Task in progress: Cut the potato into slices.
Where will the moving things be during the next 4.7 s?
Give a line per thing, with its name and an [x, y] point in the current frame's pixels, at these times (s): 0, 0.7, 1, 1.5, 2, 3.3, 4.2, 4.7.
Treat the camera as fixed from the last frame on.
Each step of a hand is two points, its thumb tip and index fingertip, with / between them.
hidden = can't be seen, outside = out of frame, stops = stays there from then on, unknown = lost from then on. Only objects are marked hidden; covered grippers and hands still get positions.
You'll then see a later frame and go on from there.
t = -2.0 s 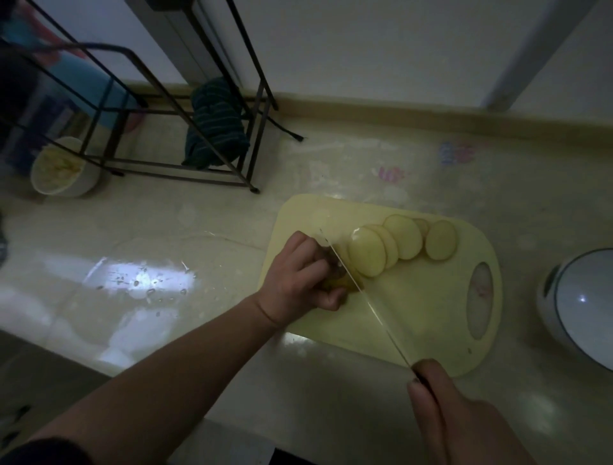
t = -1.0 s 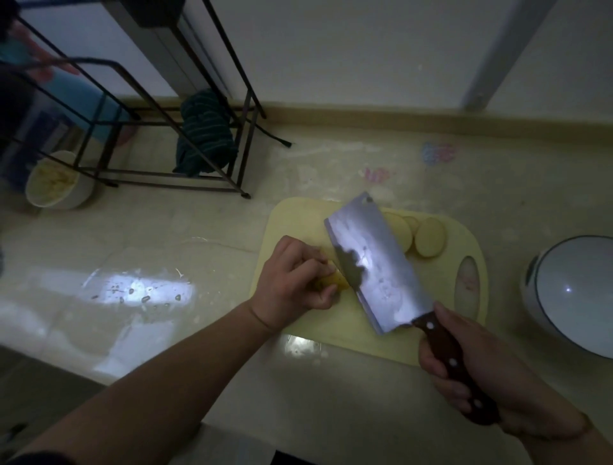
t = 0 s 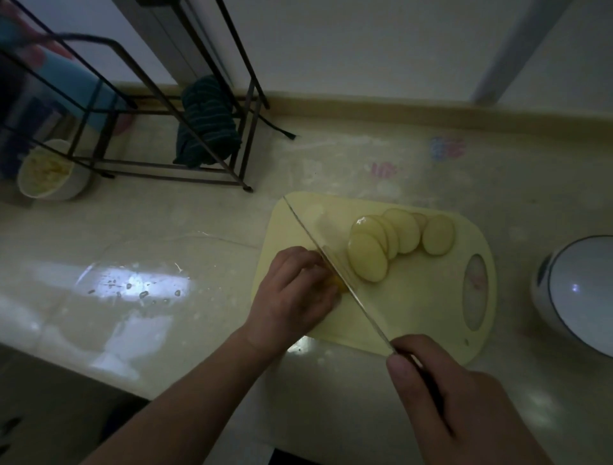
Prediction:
steel cleaver with dark wooden handle: [350, 287] [350, 281] [351, 276] [347, 267] [349, 279] [423, 262] [340, 285] [341, 282]
left hand: [331, 280]/[322, 267] [330, 275]/[323, 261] [331, 275]/[322, 258] [328, 266]/[325, 256] [327, 270]/[324, 259] [330, 269]/[324, 252] [320, 265]/[317, 259] [321, 263]/[321, 254]
right hand: [398, 374]/[385, 349] [424, 368]/[385, 334] [429, 369]/[390, 330] [422, 362]/[383, 330] [427, 386]/[383, 329] [477, 295]/[471, 377] [383, 357]/[374, 340] [389, 359]/[374, 342]

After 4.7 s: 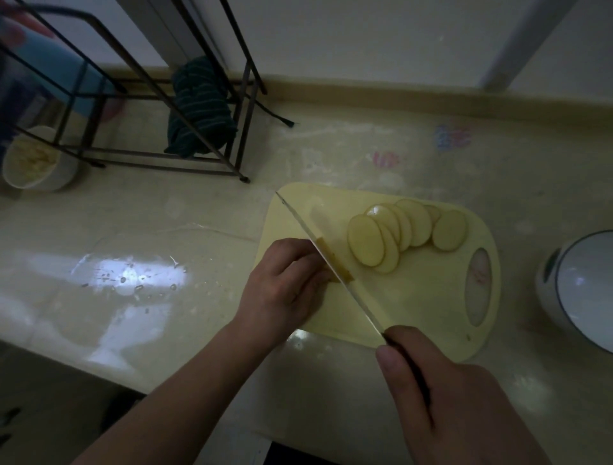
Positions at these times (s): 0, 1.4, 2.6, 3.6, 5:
steel cleaver with dark wooden handle: [343, 281] [340, 274] [335, 263] [336, 261] [388, 236]
left hand: [321, 258]/[321, 248] [318, 258]/[321, 250] [316, 256]/[320, 260] [317, 261]/[324, 262] [317, 263]/[322, 250]
right hand: [395, 366]/[377, 342] [377, 342]/[383, 339] [389, 326]/[382, 322] [368, 316]/[374, 323] [418, 317]/[410, 346]

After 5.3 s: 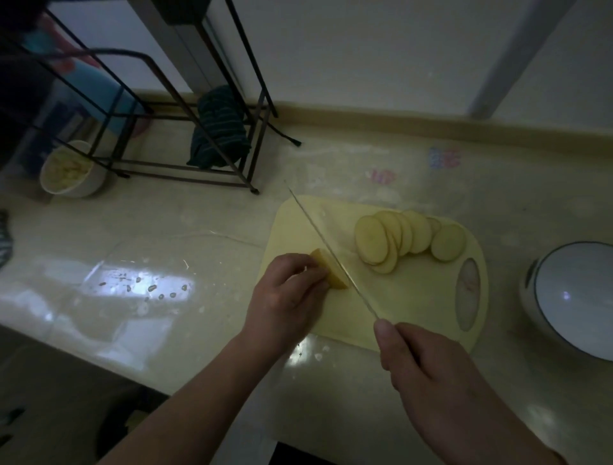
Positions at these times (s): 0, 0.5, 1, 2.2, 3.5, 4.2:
steel cleaver with dark wooden handle: [343, 268] [334, 276] [333, 279] [338, 275] [335, 265] [337, 268]
right hand: [384, 319]/[388, 367] [383, 332]/[376, 357] [387, 333]/[392, 361] [388, 337]/[390, 356] [387, 327]/[381, 338] [397, 343]/[381, 342]

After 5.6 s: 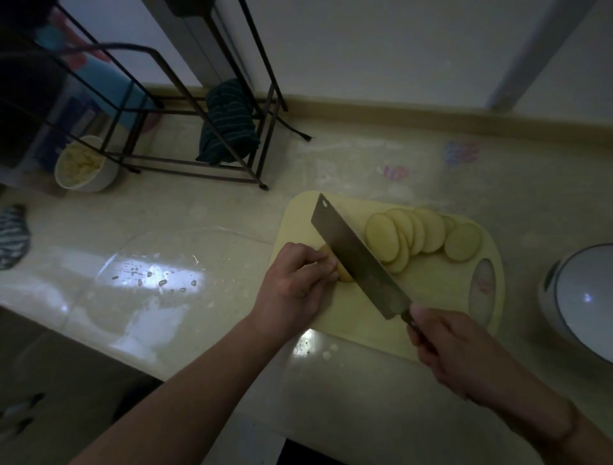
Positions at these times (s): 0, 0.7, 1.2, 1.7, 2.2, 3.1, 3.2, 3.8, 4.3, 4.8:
steel cleaver with dark wooden handle: [364, 268] [372, 271] [353, 263] [366, 261] [354, 290] [358, 288] [358, 286] [357, 275] [366, 286] [358, 290]
right hand: [412, 300]/[415, 346] [422, 308]/[427, 358] [398, 305]/[401, 339] [415, 308]/[408, 340] [436, 402]/[403, 357] [427, 382]/[410, 370] [431, 381]/[409, 369] [433, 367]/[395, 358] [445, 390]/[403, 372] [429, 394]/[396, 373]

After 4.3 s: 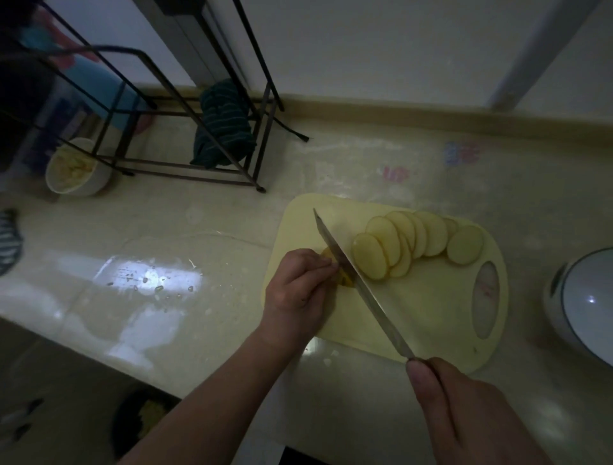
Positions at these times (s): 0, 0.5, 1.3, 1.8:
steel cleaver with dark wooden handle: [368, 295] [360, 299] [364, 316] [350, 284]
right hand: [454, 411]/[407, 382] [437, 413]/[399, 383] [420, 415]/[395, 395] [389, 344]/[388, 375]

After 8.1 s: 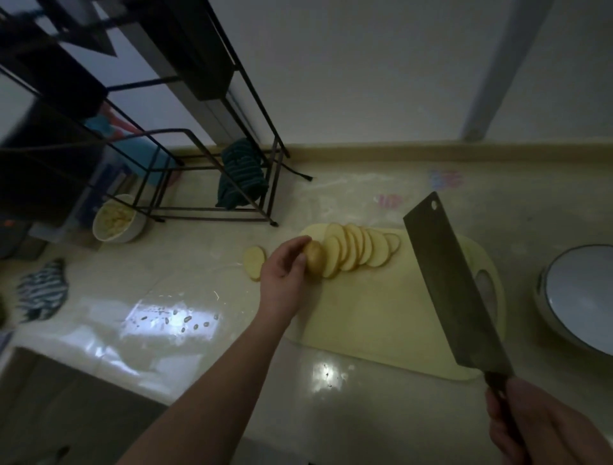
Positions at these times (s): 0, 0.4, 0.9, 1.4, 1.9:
round potato slice: [254, 263] [254, 263] [280, 260] [305, 256] [330, 253]

